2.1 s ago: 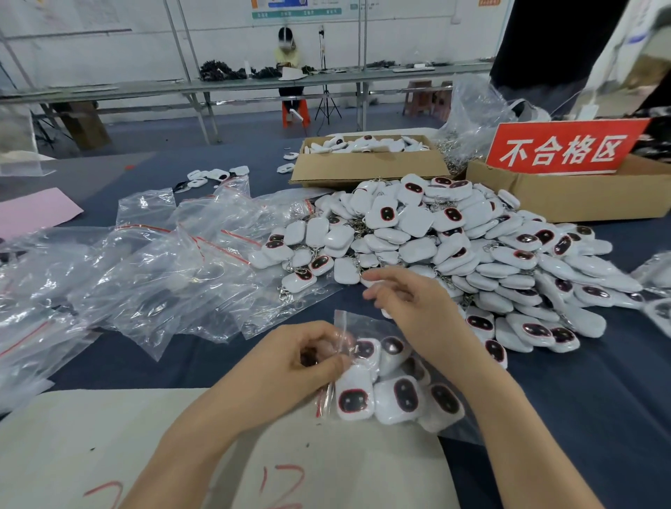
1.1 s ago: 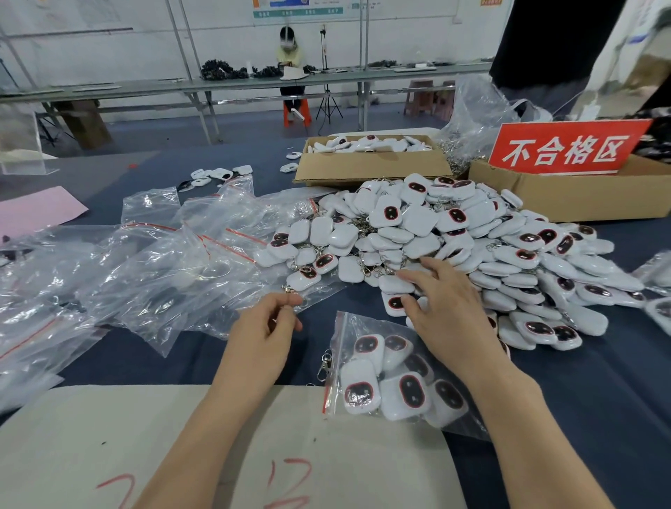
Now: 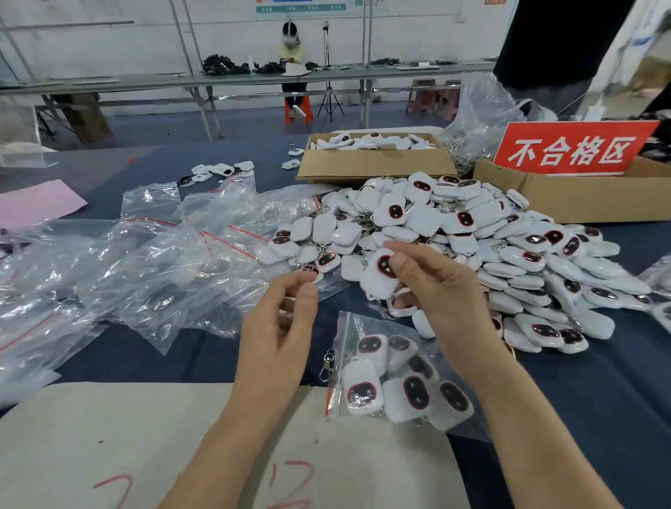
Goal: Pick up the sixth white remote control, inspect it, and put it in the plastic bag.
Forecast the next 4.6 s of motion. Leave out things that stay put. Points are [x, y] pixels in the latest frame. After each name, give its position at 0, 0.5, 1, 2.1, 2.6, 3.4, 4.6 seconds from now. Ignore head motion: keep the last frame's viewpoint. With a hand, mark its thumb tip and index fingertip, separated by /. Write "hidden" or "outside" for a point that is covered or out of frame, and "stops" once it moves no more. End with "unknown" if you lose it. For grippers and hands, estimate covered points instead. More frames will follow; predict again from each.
white keychain remote control: [381, 273] [331, 303] [331, 306] [337, 303] [345, 299] [339, 295] [337, 293]
left hand: [308, 285]/[320, 276] [331, 297]/[337, 303] [332, 298]/[329, 310] [347, 309]/[348, 292] [338, 306]/[340, 299] [333, 303]/[334, 296] [317, 280]/[347, 296]
right hand: [396, 261]/[384, 244] [341, 299]/[334, 284] [342, 299]/[335, 287] [347, 296]/[341, 288] [343, 301]/[337, 289] [347, 306]/[333, 281] [336, 287]/[336, 284]

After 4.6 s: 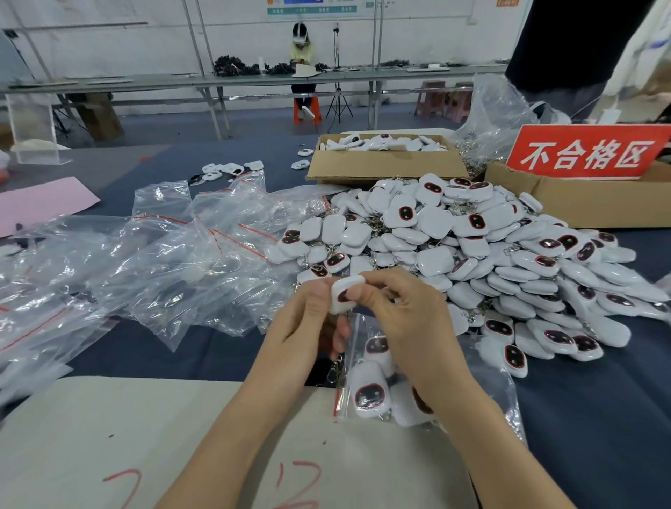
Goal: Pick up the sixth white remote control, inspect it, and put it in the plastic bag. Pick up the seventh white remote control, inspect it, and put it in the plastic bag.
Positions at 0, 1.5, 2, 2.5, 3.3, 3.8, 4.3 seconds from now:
clear zip bag of remotes: [398, 386] [398, 386] [398, 386] [398, 386] [398, 386] [413, 372] [415, 384]
white keychain remote control: [347, 294] [354, 289] [345, 298] [348, 300] [330, 336] [349, 343] [360, 343]
left hand: [328, 280]/[357, 297] [357, 305]/[361, 284] [335, 297]/[343, 294] [339, 291]/[347, 286] [320, 339]/[328, 321] [334, 354]/[338, 318] [348, 347]/[351, 322]
right hand: [346, 287]/[346, 284] [359, 291]/[345, 261] [353, 298]/[339, 260] [363, 301]/[341, 272] [384, 298]/[371, 287] [372, 318]/[359, 310] [371, 309]/[360, 297]

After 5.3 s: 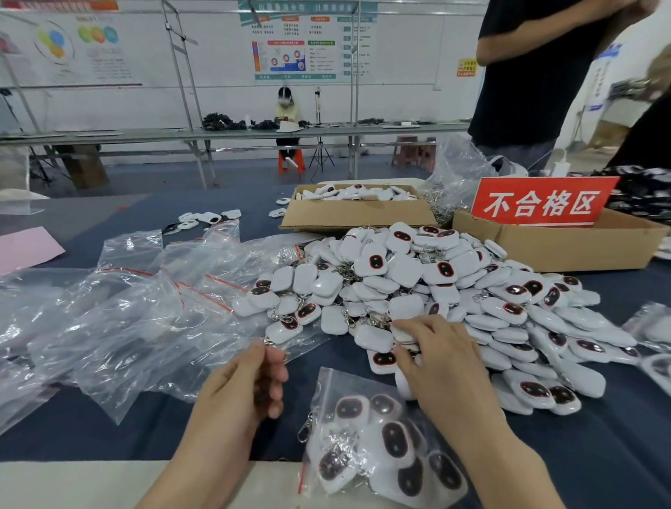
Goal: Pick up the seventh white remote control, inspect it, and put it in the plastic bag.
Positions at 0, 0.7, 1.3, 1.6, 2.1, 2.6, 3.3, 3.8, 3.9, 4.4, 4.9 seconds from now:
white keychain remote control: [404, 334] [359, 328] [308, 355] [306, 358] [313, 356] [314, 356] [320, 352] [322, 346] [318, 346] [314, 352] [302, 351]
left hand: [262, 341]/[286, 362] [280, 340]/[296, 339] [302, 353]/[312, 350] [299, 355]/[310, 360] [305, 355]/[317, 352] [318, 366]/[320, 347] [309, 361]/[317, 348] [307, 346]/[315, 329] [310, 349]/[311, 329] [307, 364]/[301, 349] [290, 348]/[296, 334]
right hand: [396, 340]/[391, 312] [371, 314]/[362, 308] [311, 352]/[303, 331] [311, 349]/[294, 335] [315, 346]/[304, 346] [320, 348]/[310, 341] [320, 352]/[310, 345] [334, 353]/[318, 342] [330, 356]/[312, 327] [330, 358]/[313, 334] [310, 366]/[302, 326]

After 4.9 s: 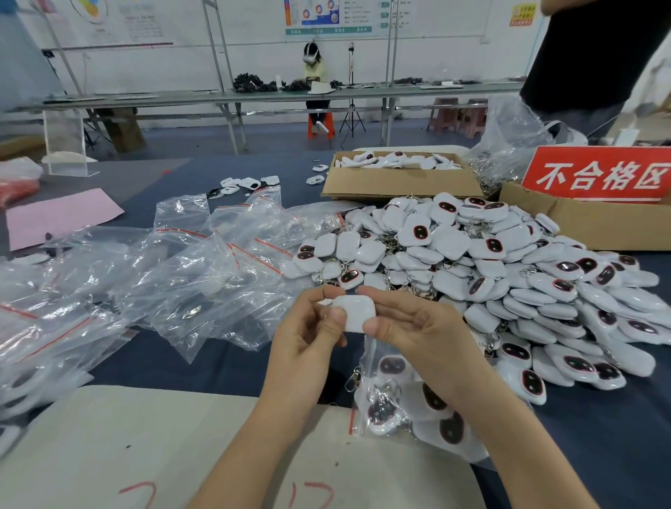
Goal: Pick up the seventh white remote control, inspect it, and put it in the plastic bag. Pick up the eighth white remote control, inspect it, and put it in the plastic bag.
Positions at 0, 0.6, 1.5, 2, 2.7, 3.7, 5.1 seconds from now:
clear zip bag of remotes: [413, 403] [413, 403] [413, 403] [413, 403] [436, 401] stops
white keychain remote control: [352, 313] [348, 318] [363, 319] [303, 301] [383, 361] [408, 401] [408, 401]
white keychain remote control: hidden hidden hidden hidden hidden [453, 311] [467, 295]
left hand: [342, 310]/[348, 297] [332, 302]/[349, 293] [349, 310]/[357, 298] [283, 293]/[301, 290] [361, 354]/[367, 321] [327, 325]/[352, 314] [327, 327]/[348, 315]
right hand: [364, 326]/[356, 290] [352, 334]/[348, 299] [380, 320]/[373, 307] [462, 276]/[447, 263] [386, 335]/[375, 327] [445, 313]/[439, 298] [490, 276]/[469, 258]

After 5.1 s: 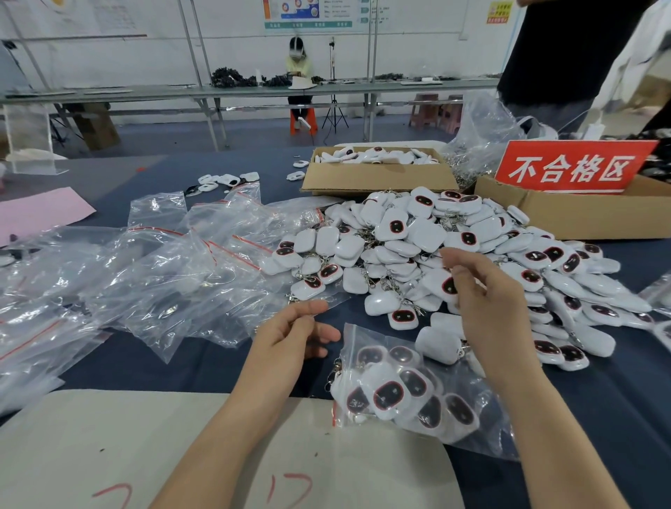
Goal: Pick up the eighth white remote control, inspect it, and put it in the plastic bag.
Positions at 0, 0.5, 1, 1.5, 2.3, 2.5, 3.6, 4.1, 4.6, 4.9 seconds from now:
white keychain remote control: [441, 284] [440, 274] [440, 257] [431, 254] [343, 306] [325, 300] [328, 308] [329, 306] stops
left hand: [306, 321]/[327, 308] [307, 321]/[328, 308] [308, 322]/[329, 308] [308, 314]/[329, 305] [337, 308]/[341, 303] [317, 305]/[321, 302] [319, 303]/[327, 300] [320, 301]/[330, 301] [336, 308]/[336, 291] [332, 310]/[334, 296]
right hand: [462, 265]/[441, 248] [443, 276]/[442, 249] [449, 266]/[450, 242] [448, 260]/[438, 240] [360, 288]/[348, 272] [366, 256]/[353, 255] [337, 300]/[332, 299] [338, 297]/[330, 296] stops

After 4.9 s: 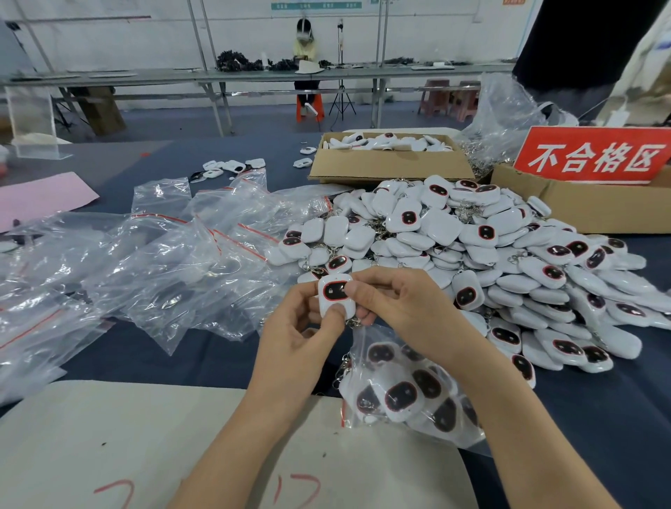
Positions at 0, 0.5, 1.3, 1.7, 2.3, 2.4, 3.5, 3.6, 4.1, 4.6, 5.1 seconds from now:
white keychain remote control: [337, 295] [338, 287] [340, 287] [337, 289] [324, 293] [320, 293] [325, 288] [331, 289] [329, 292] [275, 287] [343, 332]
left hand: [341, 304]/[344, 289] [336, 296]/[336, 283] [332, 288]/[336, 276] [328, 292]/[328, 275] [309, 286]/[320, 283] [304, 284]/[319, 279] [324, 291]/[321, 273] [323, 294]/[323, 281] [323, 294]/[326, 283] [288, 294]/[270, 278] [330, 338]/[340, 336]
right hand: [350, 289]/[339, 286] [355, 286]/[342, 280] [353, 293]/[344, 279] [345, 302]/[331, 272] [330, 308]/[318, 263] [324, 313]/[315, 265] [326, 308]/[338, 291] [325, 302]/[337, 280] [334, 293]/[333, 285] [373, 293]/[365, 301] [361, 311]/[358, 322]

